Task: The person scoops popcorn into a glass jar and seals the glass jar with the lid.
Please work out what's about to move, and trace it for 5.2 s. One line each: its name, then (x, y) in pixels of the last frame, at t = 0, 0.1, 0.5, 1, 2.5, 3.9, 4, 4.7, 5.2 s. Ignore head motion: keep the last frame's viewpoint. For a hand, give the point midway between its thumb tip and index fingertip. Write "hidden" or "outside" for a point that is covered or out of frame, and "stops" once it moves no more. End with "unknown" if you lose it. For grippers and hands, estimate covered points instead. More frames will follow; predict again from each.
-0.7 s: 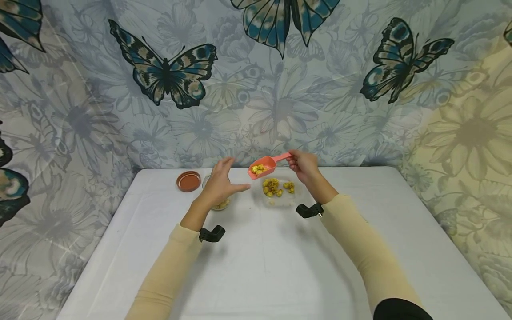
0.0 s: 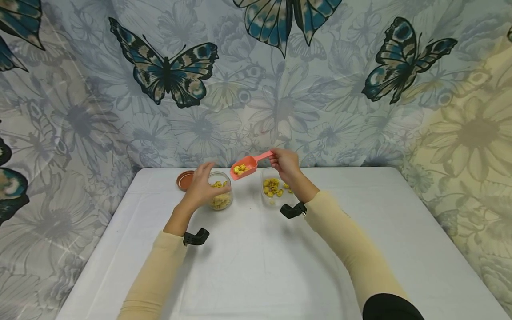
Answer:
pink plastic scoop: (250, 165) (246, 166) (241, 166) (239, 167) (236, 160) (266, 161) (270, 162) (283, 178) (284, 185)
scoopful of yellow popcorn: (240, 169) (237, 169) (232, 171) (230, 172) hidden hidden hidden hidden hidden
left hand: (229, 174) (227, 176) (222, 182) stops
right hand: (276, 150) (274, 150) (268, 150) (265, 150) (257, 137) (297, 144) (301, 147) (315, 168) (315, 175)

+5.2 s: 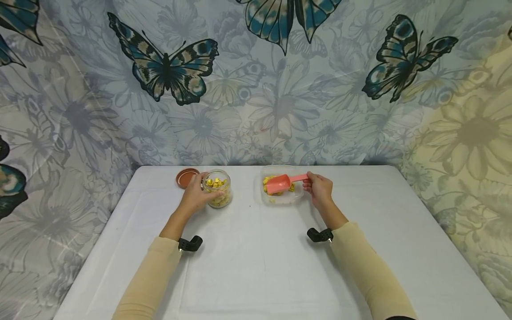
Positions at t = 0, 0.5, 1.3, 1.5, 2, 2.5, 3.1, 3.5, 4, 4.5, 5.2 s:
left hand: (221, 182) (221, 182) (222, 182) (221, 182) (221, 182) (219, 183) (220, 184) (219, 184) (216, 186) (208, 184) (195, 177)
right hand: (315, 173) (315, 177) (323, 171) (320, 168) (306, 164) (282, 161) (245, 167) (232, 180) (226, 184) stops

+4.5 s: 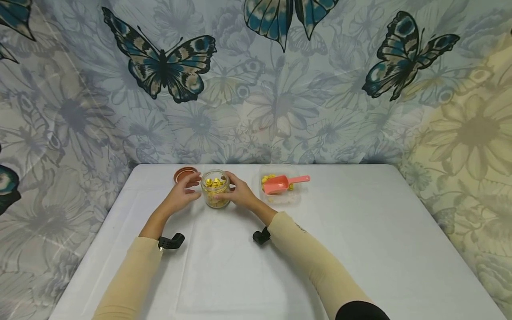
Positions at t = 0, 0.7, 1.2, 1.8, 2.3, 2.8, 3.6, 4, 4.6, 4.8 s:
round brown jar lid: (185, 175) (185, 175) (185, 175) (188, 177) (187, 178) (191, 178) (189, 178) (190, 177) (203, 175) (207, 175)
left hand: (206, 183) (193, 176) (188, 176) (190, 177) (191, 179) (195, 177) (194, 178) (198, 177) (213, 175) (217, 175)

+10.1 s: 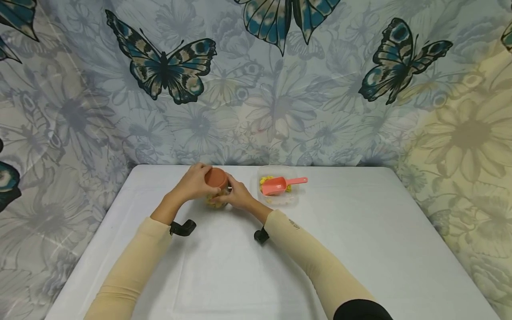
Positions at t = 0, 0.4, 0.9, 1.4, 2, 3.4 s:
left hand: (222, 178) (222, 178) (222, 178) (222, 178) (216, 179) (203, 191)
right hand: (221, 185) (220, 185) (221, 186) (222, 185) (231, 189) (313, 186)

